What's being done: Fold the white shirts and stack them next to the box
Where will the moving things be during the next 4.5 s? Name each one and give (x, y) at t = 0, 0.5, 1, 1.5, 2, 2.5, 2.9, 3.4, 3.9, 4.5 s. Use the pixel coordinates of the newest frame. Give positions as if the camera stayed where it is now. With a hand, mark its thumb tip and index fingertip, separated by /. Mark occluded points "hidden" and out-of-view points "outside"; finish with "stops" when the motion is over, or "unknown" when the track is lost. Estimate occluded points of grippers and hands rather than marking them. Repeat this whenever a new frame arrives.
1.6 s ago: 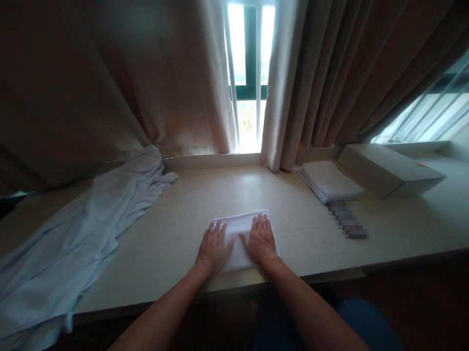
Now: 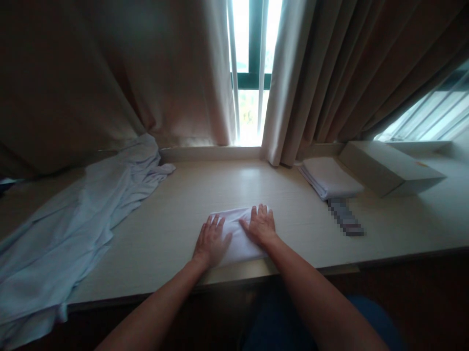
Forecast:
folded white shirt: (239, 235) (238, 236) (238, 236) (239, 240) (240, 254) (233, 251) (236, 252) (237, 254) (235, 251) (239, 249)
left hand: (230, 235)/(225, 219) (230, 235)/(224, 219) (229, 235)/(223, 220) (230, 240)/(222, 223) (231, 249)/(227, 232) (280, 231)/(274, 218) (259, 240)/(254, 224) (219, 255)/(218, 237) (202, 292)/(200, 287) (214, 263)/(212, 267)
right hand: (241, 220)/(255, 207) (241, 219)/(253, 206) (231, 234)/(234, 222) (248, 236)/(252, 220) (249, 252)/(254, 231) (249, 248)/(248, 227) (250, 247)/(251, 227) (244, 244)/(252, 226) (244, 242)/(251, 225) (273, 246)/(277, 235)

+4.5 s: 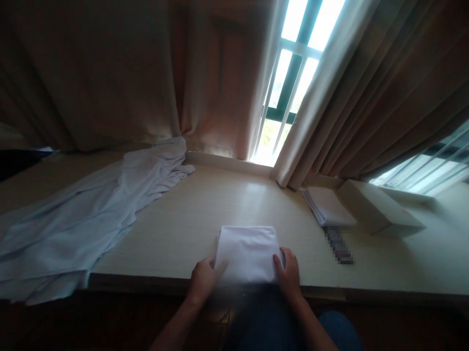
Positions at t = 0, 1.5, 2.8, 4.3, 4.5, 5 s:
left hand: (227, 260)/(222, 265) (226, 260)/(219, 258) (231, 257)/(228, 251) (212, 253)/(209, 250) (223, 266)/(222, 248) (235, 282)/(233, 256)

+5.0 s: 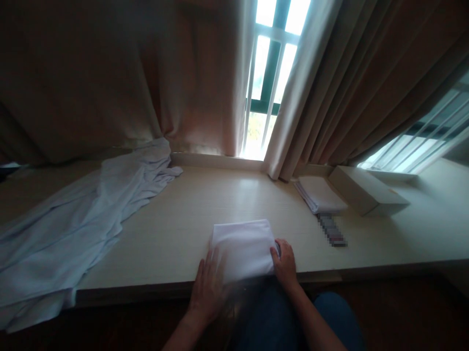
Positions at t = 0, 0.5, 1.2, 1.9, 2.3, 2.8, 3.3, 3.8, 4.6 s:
folded white shirt: (243, 250) (245, 242) (246, 243) (246, 243) (248, 242) (247, 243) (250, 241) stops
left hand: (232, 278)/(228, 253) (232, 271)/(227, 247) (237, 234)/(228, 221) (237, 233)/(228, 222) (237, 234)/(228, 223) (236, 234)/(229, 223) (233, 261)/(238, 237) (233, 263)/(237, 238) unknown
right hand: (274, 247)/(275, 240) (259, 263)/(267, 240) (262, 259)/(267, 239) (288, 260)/(288, 244) (280, 263)/(282, 248) (282, 262)/(280, 248) (283, 260)/(282, 262) (285, 256)/(284, 252) (281, 252)/(280, 245)

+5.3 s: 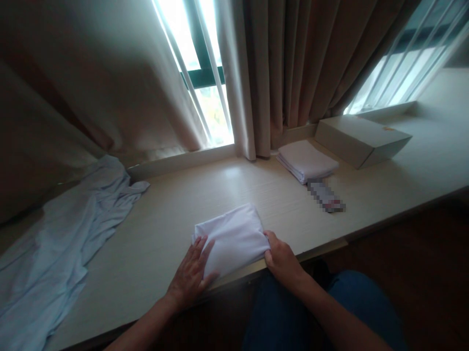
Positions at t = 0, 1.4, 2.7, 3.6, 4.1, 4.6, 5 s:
folded white shirt: (229, 241) (229, 242) (229, 243) (223, 244) (224, 243) (223, 250) (222, 263)
right hand: (271, 251)/(264, 235) (256, 232)/(263, 239) unknown

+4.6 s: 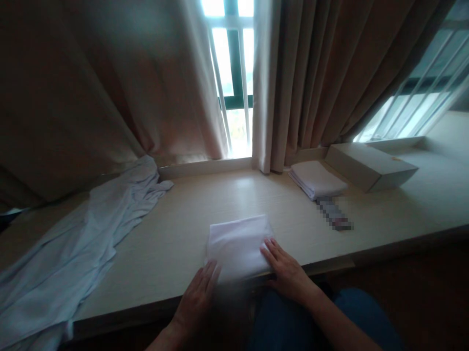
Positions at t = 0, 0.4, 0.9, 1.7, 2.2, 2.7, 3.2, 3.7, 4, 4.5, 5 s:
folded white shirt: (239, 249) (238, 258) (245, 271) (243, 258) stops
left hand: (208, 289)/(222, 270) (200, 290)/(214, 278) (217, 236)/(218, 233) (219, 238)/(214, 244) (218, 231)/(215, 235) (212, 239)/(212, 245) (220, 243)/(221, 245) (222, 244)/(223, 253) (222, 241)/(225, 247) (216, 243)/(214, 240) (235, 261)/(233, 239)
right hand: (272, 279)/(262, 248) (279, 277)/(266, 261) (274, 228)/(276, 228) (269, 245)/(269, 233) (264, 250)/(263, 238) (259, 255)/(260, 243) (260, 255)/(260, 243) (259, 255)/(260, 243) (260, 254)/(260, 242) (258, 256)/(258, 242) (255, 259)/(255, 244)

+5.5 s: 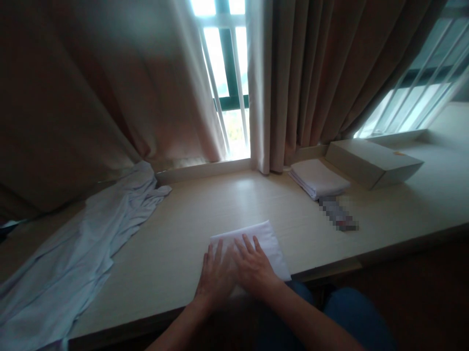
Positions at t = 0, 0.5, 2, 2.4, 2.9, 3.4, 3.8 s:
folded white shirt: (244, 261) (244, 260) (247, 261) (248, 259) (245, 259) (242, 260) (218, 289)
left hand: (234, 270)/(235, 249) (236, 269)/(233, 247) (236, 262)/(228, 239) (236, 262)/(228, 239) (212, 259)/(205, 247) (229, 304)/(234, 302) (212, 310)/(217, 306)
right hand: (231, 270)/(231, 246) (238, 255)/(243, 232) (258, 241)/(265, 223) (263, 241)/(268, 223) (282, 239)/(284, 227) (276, 259)/(279, 246) (258, 301)/(264, 293)

